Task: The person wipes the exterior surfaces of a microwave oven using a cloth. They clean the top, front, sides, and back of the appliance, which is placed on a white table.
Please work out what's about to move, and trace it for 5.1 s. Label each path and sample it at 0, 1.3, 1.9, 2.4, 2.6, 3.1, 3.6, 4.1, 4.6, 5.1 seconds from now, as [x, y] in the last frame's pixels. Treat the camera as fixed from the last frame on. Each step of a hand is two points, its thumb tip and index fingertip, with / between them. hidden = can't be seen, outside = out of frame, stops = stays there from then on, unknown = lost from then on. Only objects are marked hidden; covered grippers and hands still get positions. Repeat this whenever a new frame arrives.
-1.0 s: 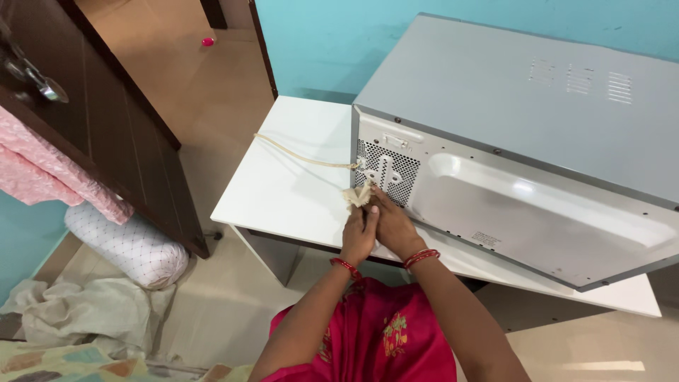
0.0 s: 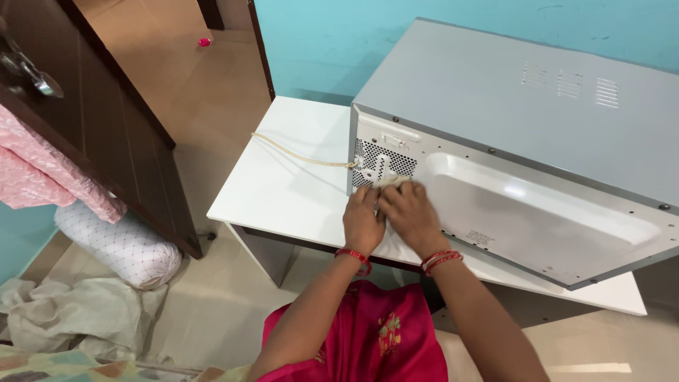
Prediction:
cream cleaning cloth: [390, 187] [384, 190] [375, 173] [365, 144] [362, 147] [396, 152] [548, 193] [499, 176] [402, 159] [465, 219]
left hand: [380, 210]/[379, 191] [383, 202]/[381, 194] [375, 205]/[367, 173] [356, 164]/[357, 152] [355, 170]/[356, 160] [385, 183]/[387, 176] [529, 229]/[540, 217] [483, 204]/[492, 193] [400, 185]/[404, 180] [451, 240]/[463, 232]
right hand: [389, 209]/[383, 199] [387, 206]/[385, 201] [379, 199]/[373, 183] [361, 164]/[359, 156] [360, 172]/[358, 164] [398, 183]/[394, 174] [557, 221]/[555, 208] [506, 203]/[498, 185] [412, 180]/[410, 171] [481, 242]/[470, 231]

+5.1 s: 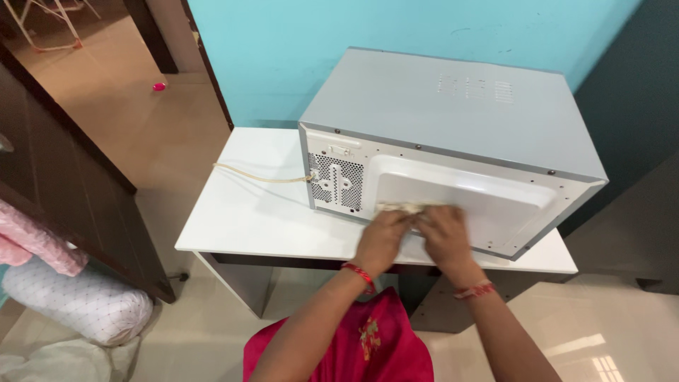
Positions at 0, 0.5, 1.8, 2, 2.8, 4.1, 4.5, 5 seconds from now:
cream cleaning cloth: [411, 210] [471, 201] [416, 199] [453, 183] [494, 217] [381, 128] [339, 109] [306, 127]
left hand: [401, 230]/[411, 222] [459, 232]/[469, 207] [407, 214]/[407, 201] [431, 204]/[437, 190] [468, 235]/[479, 225] [360, 150]/[367, 129] [317, 148]/[312, 118] [317, 174]/[293, 144]
right hand: [427, 227]/[416, 219] [479, 210]/[479, 196] [419, 212]/[413, 199] [452, 198]/[445, 189] [495, 230]/[485, 218] [378, 143]/[374, 124] [325, 143]/[324, 116] [321, 172]/[302, 144]

